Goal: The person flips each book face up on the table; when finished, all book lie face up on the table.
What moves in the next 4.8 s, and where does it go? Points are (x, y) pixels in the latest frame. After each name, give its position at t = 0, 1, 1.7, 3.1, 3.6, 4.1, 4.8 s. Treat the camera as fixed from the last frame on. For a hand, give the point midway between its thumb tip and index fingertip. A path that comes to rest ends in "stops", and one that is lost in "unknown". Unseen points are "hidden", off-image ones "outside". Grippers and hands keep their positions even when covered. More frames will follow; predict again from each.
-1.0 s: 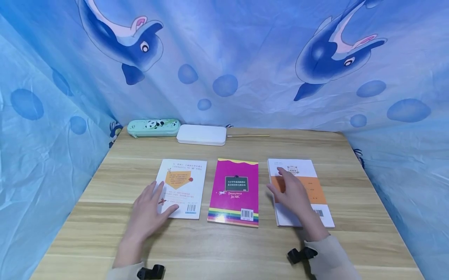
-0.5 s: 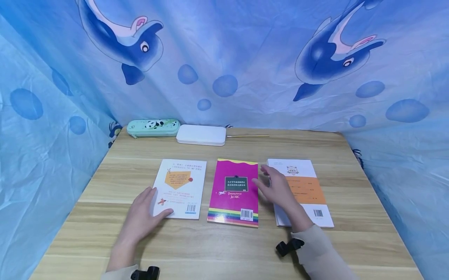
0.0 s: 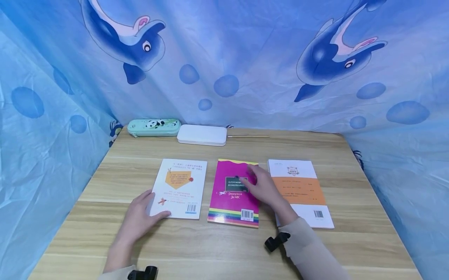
white book with cartoon cat cover: (179, 188) (179, 188) (179, 188) (180, 189) (179, 187) (176, 184) (176, 175)
left hand: (156, 204) (157, 208) (158, 207) (159, 207) (157, 208) (146, 205) (140, 196)
right hand: (239, 174) (217, 171) (206, 170) (201, 166) (200, 165) (199, 162) (200, 155)

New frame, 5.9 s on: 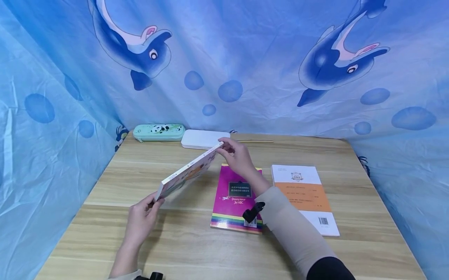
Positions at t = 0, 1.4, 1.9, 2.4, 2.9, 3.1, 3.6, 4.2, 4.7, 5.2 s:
white book with cartoon cat cover: (188, 173) (195, 177) (201, 186) (204, 191) (204, 191) (204, 191) (204, 191) (204, 193) (200, 194) (195, 194)
left hand: (157, 199) (170, 204) (168, 198) (171, 195) (169, 189) (170, 185) (171, 176) (175, 182) (170, 195) (165, 205)
right hand: (213, 145) (217, 144) (217, 150) (214, 161) (219, 168) (222, 175) (229, 187) (228, 190) (227, 187) (220, 182)

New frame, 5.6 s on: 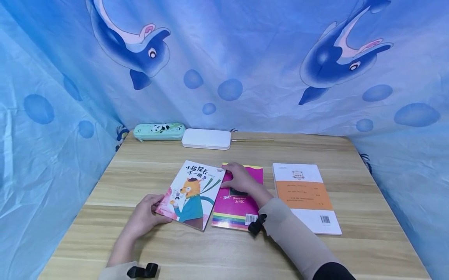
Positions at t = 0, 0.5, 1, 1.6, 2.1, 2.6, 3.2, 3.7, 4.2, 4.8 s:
white book with cartoon cat cover: (192, 194) (184, 192) (180, 190) stops
left hand: (163, 208) (156, 210) (153, 210) (154, 209) (160, 192) (186, 190) (207, 194) (216, 202) (221, 212) (222, 215)
right hand: (215, 177) (207, 175) (200, 173) (200, 173) (215, 165) (231, 165) (247, 169) (256, 172) (259, 174) (260, 179)

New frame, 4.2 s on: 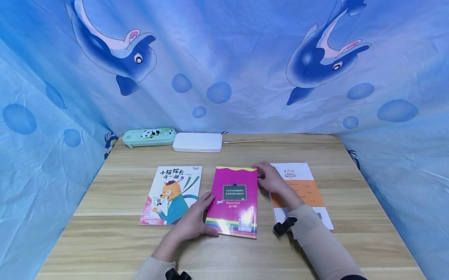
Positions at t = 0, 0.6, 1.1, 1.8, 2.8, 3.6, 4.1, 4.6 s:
magenta ABC book: (233, 200) (233, 201) (237, 197) (242, 190) (239, 181) (239, 179) (237, 181) (237, 184)
left hand: (214, 214) (215, 217) (213, 216) (210, 211) (205, 201) stops
right hand: (251, 174) (252, 179) (259, 174) (265, 170) (268, 157) (268, 153) (264, 153) (260, 153)

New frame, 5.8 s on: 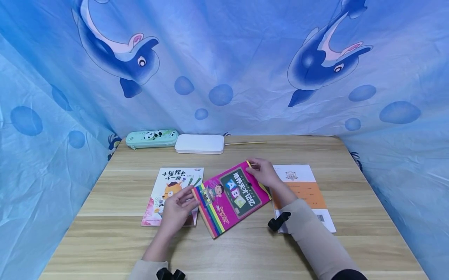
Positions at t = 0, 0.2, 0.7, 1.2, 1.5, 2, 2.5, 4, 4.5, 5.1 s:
left hand: (192, 196) (192, 197) (195, 197) (197, 197) (194, 198) (193, 199) (199, 201) (212, 213) (215, 211) (237, 203)
right hand: (243, 164) (240, 167) (243, 175) (251, 188) (250, 185) (248, 176) (247, 177) (245, 169) (245, 171) (264, 165)

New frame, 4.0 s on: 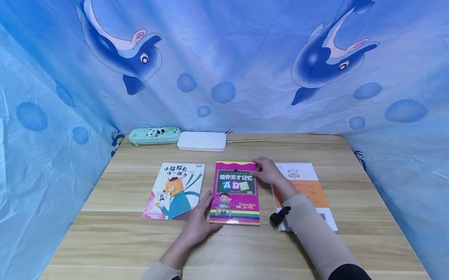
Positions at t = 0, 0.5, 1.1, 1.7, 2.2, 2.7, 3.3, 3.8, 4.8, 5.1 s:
left hand: (214, 210) (217, 209) (238, 201) (257, 203) (267, 208) (277, 213) (280, 218) (268, 210) (271, 210) (275, 211)
right hand: (248, 167) (247, 169) (266, 163) (293, 164) (311, 164) (313, 165) (310, 170) (314, 170) (320, 173) (323, 171)

